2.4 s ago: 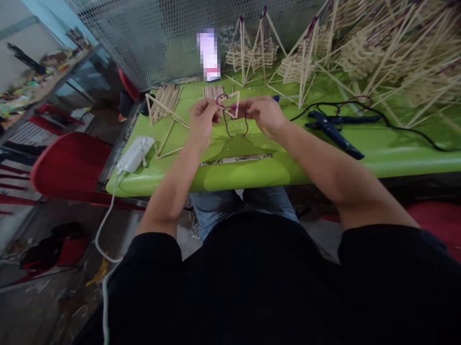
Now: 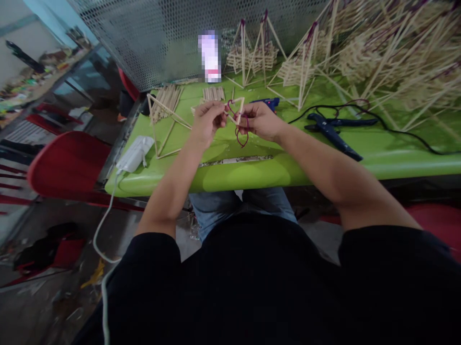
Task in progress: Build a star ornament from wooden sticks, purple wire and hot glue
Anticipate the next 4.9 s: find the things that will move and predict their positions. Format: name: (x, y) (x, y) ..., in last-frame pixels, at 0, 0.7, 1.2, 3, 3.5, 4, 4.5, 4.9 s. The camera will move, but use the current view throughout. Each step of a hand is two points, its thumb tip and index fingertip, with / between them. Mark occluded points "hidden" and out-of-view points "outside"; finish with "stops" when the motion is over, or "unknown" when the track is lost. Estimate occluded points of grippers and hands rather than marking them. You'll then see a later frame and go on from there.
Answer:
small wooden stick triangle with purple wire: (236, 110) (234, 109) (235, 113) (226, 112) (226, 113) (233, 120) (237, 121) (237, 123)
left hand: (228, 100)/(224, 112) (226, 98)/(223, 111) (226, 100)/(222, 113) (224, 100)/(222, 112) (226, 99)/(222, 115) (231, 105)/(227, 117) (233, 108)/(229, 113) (239, 109)/(230, 118)
right hand: (228, 122)/(237, 119) (239, 127)/(244, 120) (240, 128)/(244, 126) (239, 114)/(253, 118) (237, 121)/(246, 124) (238, 108)/(258, 114) (236, 107)/(250, 110) (233, 108)/(250, 111)

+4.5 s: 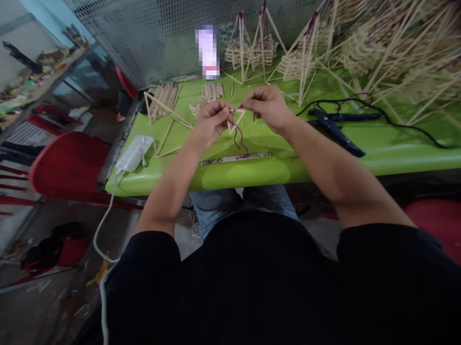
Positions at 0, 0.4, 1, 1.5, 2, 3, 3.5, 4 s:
small wooden stick triangle with purple wire: (236, 118) (236, 120) (237, 120) (237, 120) (237, 113) (211, 98) (206, 93) (211, 96)
left hand: (231, 105)/(227, 110) (238, 105)/(229, 115) (237, 107)/(228, 116) (233, 111)/(231, 117) (229, 108)/(226, 112) (194, 86)/(197, 97) (177, 85)/(186, 93) (198, 97)/(198, 98)
right hand: (234, 103)/(249, 107) (232, 105)/(249, 108) (232, 106)/(246, 108) (232, 105)/(248, 107) (231, 106)/(249, 105) (236, 148)/(240, 144) (288, 51)/(295, 70) (297, 32)/(304, 59)

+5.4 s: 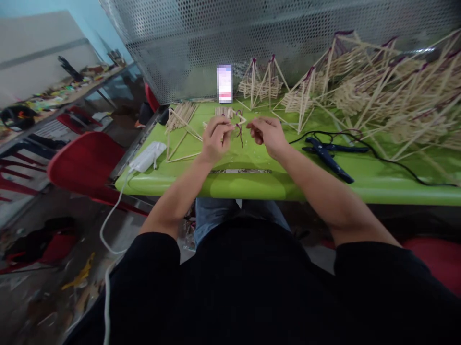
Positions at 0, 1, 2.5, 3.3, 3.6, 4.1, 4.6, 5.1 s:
small wooden stick triangle with purple wire: (240, 124) (243, 114) (238, 125) (247, 118) (245, 117) (241, 118) (243, 113) (240, 113)
left hand: (231, 132)/(231, 130) (226, 123)/(227, 126) (234, 128)/(226, 135) (227, 121)/(224, 131) (243, 127)/(237, 132) (239, 127)/(237, 136) (237, 119)/(237, 126) (236, 121)/(234, 131)
right hand: (245, 116)/(248, 129) (251, 115)/(258, 129) (243, 124)/(251, 133) (253, 115)/(258, 126) (252, 116)/(257, 127) (245, 117)/(246, 123) (243, 126)/(249, 133) (247, 127)/(253, 121)

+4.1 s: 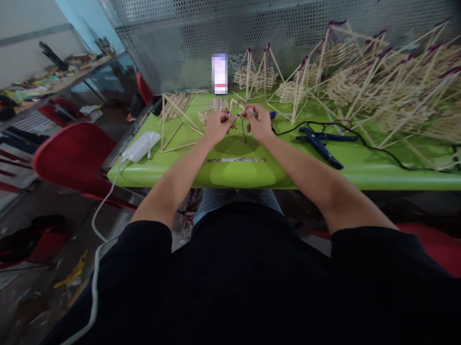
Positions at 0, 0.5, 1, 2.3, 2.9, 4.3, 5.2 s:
small wooden stick triangle with purple wire: (237, 108) (238, 103) (236, 103) (238, 106) (224, 158) (232, 170) (236, 169)
left hand: (234, 117)/(232, 126) (232, 110)/(233, 117) (232, 111)/(230, 121) (235, 111)/(229, 122) (227, 167)/(227, 173) (234, 179)/(234, 181) (233, 177)/(231, 191)
right hand: (241, 107)/(241, 114) (239, 117)/(245, 124) (242, 117)/(249, 111) (233, 117)/(242, 128) (243, 189)/(246, 183) (246, 193)/(244, 196) (246, 180)/(249, 187)

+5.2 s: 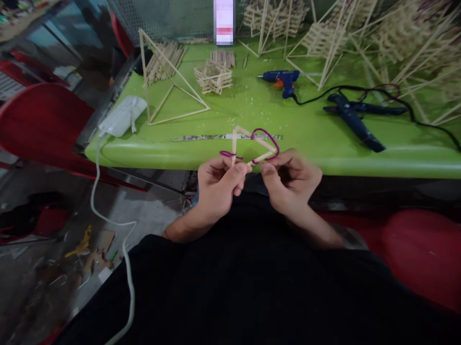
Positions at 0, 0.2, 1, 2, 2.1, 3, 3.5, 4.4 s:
small wooden stick triangle with purple wire: (249, 148) (249, 146) (240, 138) (249, 144) (248, 143) (248, 146) (249, 146) (261, 160)
left hand: (247, 159)/(240, 177) (250, 156)/(238, 177) (243, 150)/(238, 166) (248, 155)/(240, 174) (246, 155)/(241, 173) (251, 160)/(242, 174) (248, 159)/(240, 179) (259, 169)/(246, 180)
right hand: (262, 164)/(264, 173) (258, 162)/(260, 168) (259, 187)/(258, 186) unknown

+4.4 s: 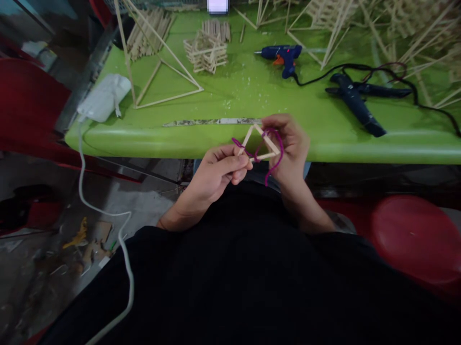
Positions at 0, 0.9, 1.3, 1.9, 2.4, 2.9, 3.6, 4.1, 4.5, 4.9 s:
small wooden stick triangle with purple wire: (259, 145) (241, 133) (246, 135) (248, 140) (247, 140) (238, 134) (238, 133) (247, 145) (254, 162) (248, 159)
left hand: (257, 154)/(243, 166) (239, 126)/(234, 157) (246, 143)/(235, 161) (250, 141)/(237, 161) (248, 142)/(234, 162) (240, 140)/(225, 158) (238, 146)/(230, 155) (243, 149)/(231, 163) (247, 162)/(238, 177) (245, 161)/(232, 180)
right hand: (264, 131)/(261, 123) (362, 147)/(353, 143) (240, 166)/(246, 144) (252, 149)/(249, 156) (249, 149)/(247, 155) (263, 149)/(257, 147) (285, 149)/(303, 121) (248, 171)/(245, 136) (235, 185)/(225, 160) (240, 171)/(246, 176)

